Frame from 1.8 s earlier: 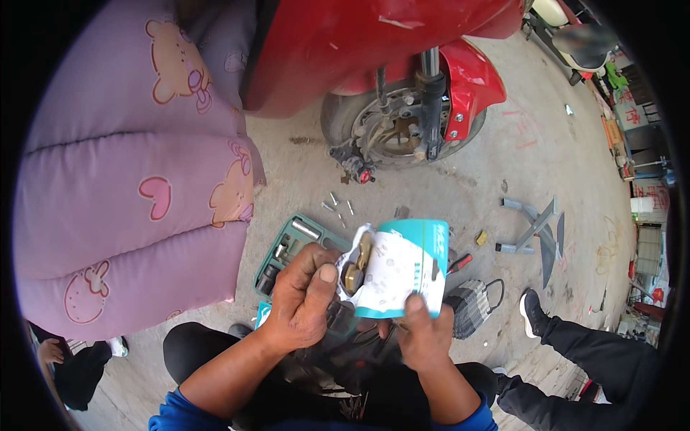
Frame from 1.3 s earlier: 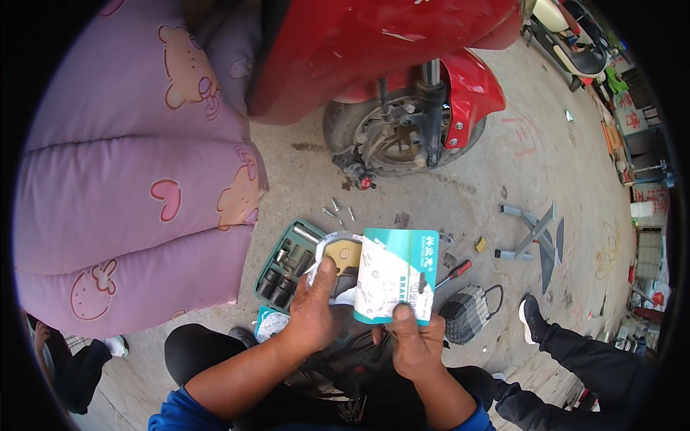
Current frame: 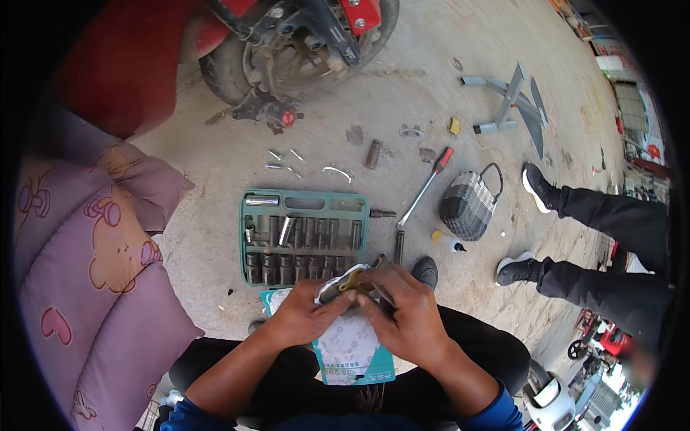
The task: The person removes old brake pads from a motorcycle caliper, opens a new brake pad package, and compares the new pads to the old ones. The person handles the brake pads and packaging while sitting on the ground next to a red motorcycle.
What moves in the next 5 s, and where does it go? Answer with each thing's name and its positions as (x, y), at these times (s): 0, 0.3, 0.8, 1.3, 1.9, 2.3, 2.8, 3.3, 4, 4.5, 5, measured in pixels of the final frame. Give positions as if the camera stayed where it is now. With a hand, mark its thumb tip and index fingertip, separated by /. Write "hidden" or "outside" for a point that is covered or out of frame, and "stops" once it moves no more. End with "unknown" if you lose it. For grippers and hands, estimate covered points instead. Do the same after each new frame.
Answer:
teal and white brake pad package: (351, 336) (365, 340) (354, 320) (341, 309) (339, 315) (333, 325) (333, 341) (336, 365) (229, 318) (234, 330) (234, 330)
new gold-backed brake pad: (351, 278) (365, 288) (355, 275) (333, 262) (328, 260) (319, 286) (311, 303) (306, 325) (371, 139) (342, 160) (343, 255)
second new gold-backed brake pad: hidden (348, 298) (332, 279) (309, 270) (307, 275) (304, 282) (299, 306) (302, 337) (372, 143) (342, 163) (332, 265)
worn dark brake pad: (377, 269) (380, 268) (381, 269) (411, 184) (404, 179) stops
metal caliper bracket: (337, 172) (337, 172) (337, 172) (337, 172) (337, 172) (337, 172) (337, 172) (337, 172) (337, 172) (333, 165) (324, 281)
left hand: (351, 297)/(354, 292) (354, 316)/(364, 305) (353, 289)/(359, 284) (331, 274)/(337, 269) (326, 278)/(330, 280) (326, 297)/(330, 284) (320, 315)/(312, 281) (323, 347)/(309, 325) (222, 324)/(207, 331) (228, 349)/(201, 338) (330, 288)/(322, 257)
right hand: (363, 301)/(365, 277) (364, 306)/(376, 272) (403, 272)/(396, 251) (402, 197)/(411, 177) (341, 281)/(336, 251) (328, 296)/(321, 273) (311, 313)/(300, 293) (313, 335)/(300, 324) (363, 155)/(365, 140) (347, 170)/(348, 157) (336, 288)/(331, 280)

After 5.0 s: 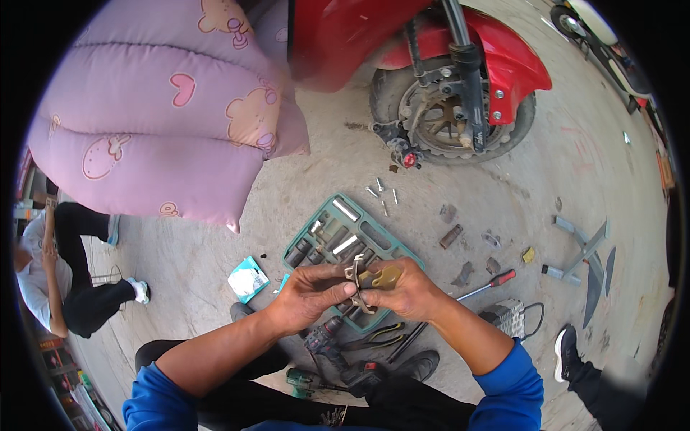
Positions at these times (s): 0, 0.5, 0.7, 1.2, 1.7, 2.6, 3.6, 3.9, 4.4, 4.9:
new gold-backed brake pad: (383, 278) (417, 302) (391, 312) (384, 297) (322, 296) (308, 311) (265, 329) (274, 327) (273, 322) (275, 316)
second new gold-backed brake pad: (369, 280) (401, 277) (372, 294) (360, 311) (311, 307) (305, 315) hidden hidden hidden hidden
metal caliper bracket: (355, 282) (339, 247) (344, 240) (302, 243) (274, 266) (256, 267) (224, 308) (225, 289) (226, 286) (214, 278)
left hand: (355, 292)/(366, 268) (337, 248)/(341, 245) (353, 236)/(370, 234) (318, 248)/(335, 249) (296, 290)/(318, 285) (277, 306)/(290, 267) (264, 330)/(254, 297) (265, 321)/(250, 295) (237, 338)/(247, 290) (230, 321)/(234, 291)
right hand: (359, 298)/(358, 292) (417, 274)/(394, 272) (394, 279)/(374, 274) (356, 297)/(357, 295) (318, 310)/(323, 286) (309, 309)/(306, 282) (272, 337)/(267, 334) (281, 337)/(272, 337) (280, 336)/(267, 330) (281, 329)/(267, 318)

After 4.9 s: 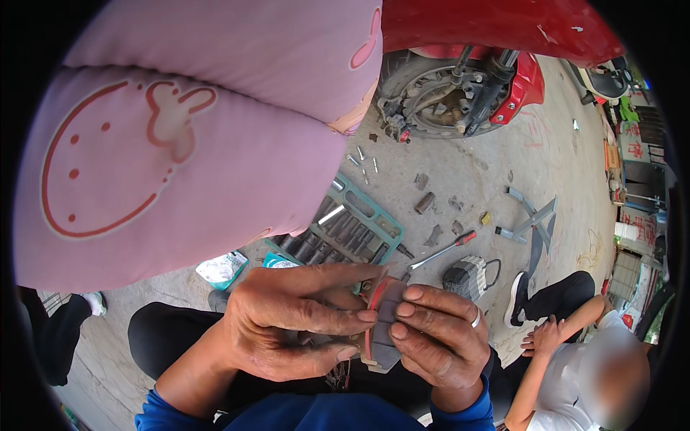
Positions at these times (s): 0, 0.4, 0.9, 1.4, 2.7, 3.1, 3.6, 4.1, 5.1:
new gold-backed brake pad: (385, 323) (389, 326) (391, 327) (392, 340) (391, 330) (381, 327) (392, 328) (395, 330) (397, 323)
metal caliper bracket: (360, 318) (362, 319) (363, 318) (358, 348) (362, 341) (354, 340) (359, 339) (359, 342) (363, 322)
left hand: (346, 348)/(374, 320) (348, 350)/(373, 325) (352, 356)/(368, 336) (355, 369)/(382, 322) (349, 366)/(369, 323) (341, 359)/(372, 292) (345, 364)/(375, 293) (345, 375)/(369, 295) (359, 354)/(388, 268)
right hand: (384, 333)/(391, 330) (386, 334)/(397, 334) (391, 338)/(398, 335) (393, 355)/(394, 358) (379, 347)/(393, 345) (374, 346)/(384, 344) (385, 346)/(401, 331) (388, 343)/(396, 341) (390, 328)/(398, 331)

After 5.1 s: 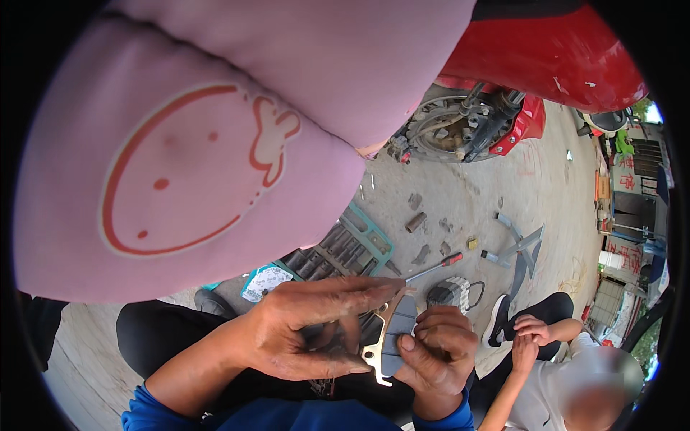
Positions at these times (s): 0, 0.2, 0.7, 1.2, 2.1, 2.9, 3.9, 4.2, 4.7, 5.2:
new gold-backed brake pad: (394, 336) (391, 344) (381, 309) (363, 250) (410, 316) (403, 327) (396, 330) (390, 329) (373, 308) (374, 310)
second new gold-backed brake pad: hidden hidden (321, 308) (324, 318) hidden hidden hidden hidden (370, 335) (374, 329)
metal caliper bracket: (364, 334) (360, 325) (351, 306) (334, 265) (385, 326) (376, 326) (373, 332) (368, 331) (342, 321) (344, 310)
left hand: (357, 363)/(392, 286) (360, 378)/(390, 298) (366, 339)/(376, 266) (333, 267)/(357, 235) (376, 359)/(389, 303) (364, 362)/(384, 297) (359, 364)/(376, 298) (358, 361)/(374, 296) (364, 354)/(368, 291) (367, 344)/(368, 297)
right hand: (385, 341)/(396, 344) (381, 344)/(390, 349) (382, 314)/(390, 313) (330, 340)/(353, 314) (408, 334)/(419, 337) (397, 344)/(406, 347) (394, 351)/(404, 349) (384, 351)/(391, 347) (367, 333)/(368, 319) (367, 326)/(374, 311)

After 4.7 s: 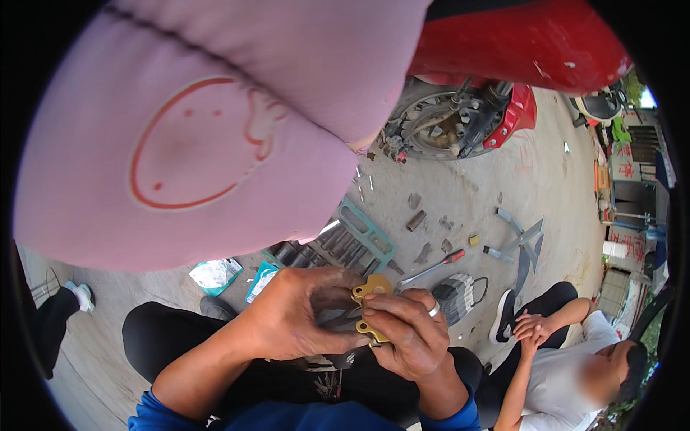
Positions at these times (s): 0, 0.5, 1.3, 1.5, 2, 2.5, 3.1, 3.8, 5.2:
new gold-backed brake pad: (374, 302) (375, 303) (387, 282) (384, 276) (395, 273) (383, 326) outside hidden hidden
metal caliper bracket: (343, 315) (345, 305) hidden hidden hidden hidden hidden outside hidden
left hand: (366, 347)/(368, 285) (369, 337)/(368, 292) (342, 280)/(348, 255) (353, 276)/(362, 238) (357, 277)/(359, 261) (352, 331)/(344, 318) outside outside (269, 329)/(301, 288)
right hand: (370, 327)/(369, 312) (369, 320)/(375, 304) (374, 285)/(388, 265) (372, 292)/(379, 275) (388, 291)/(393, 267) (378, 339)/(379, 313) outside unknown

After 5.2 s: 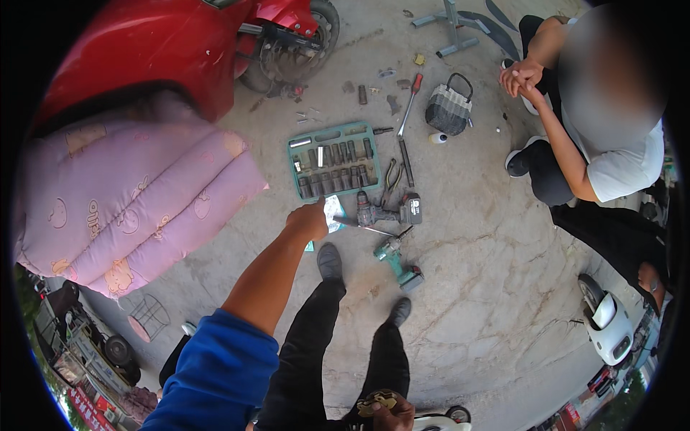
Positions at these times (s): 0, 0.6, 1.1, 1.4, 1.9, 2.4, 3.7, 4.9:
new gold-backed brake pad: (377, 403) (375, 402) (384, 371) (367, 337) (308, 274) hidden hidden (339, 280)
second new gold-backed brake pad: (371, 408) (369, 407) (378, 376) (361, 341) (304, 276) hidden hidden (337, 282)
metal caliper bracket: hidden hidden (241, 271) (260, 232) (297, 166) (334, 111) (349, 126) (418, 197)
left hand: (316, 229)/(319, 196) (314, 228)/(318, 202) (250, 288)/(242, 263) (295, 244)/(296, 221) (272, 207)/(272, 198) (337, 114)/(332, 112) (349, 128)/(348, 121) (414, 198)/(419, 189)
right hand: (378, 401)/(374, 395) (373, 400)/(371, 392) (380, 370)/(381, 363) (366, 336)/(369, 328) (303, 276)/(308, 268) (359, 288)/(367, 282) (337, 274)/(345, 272) (329, 278)/(341, 275)

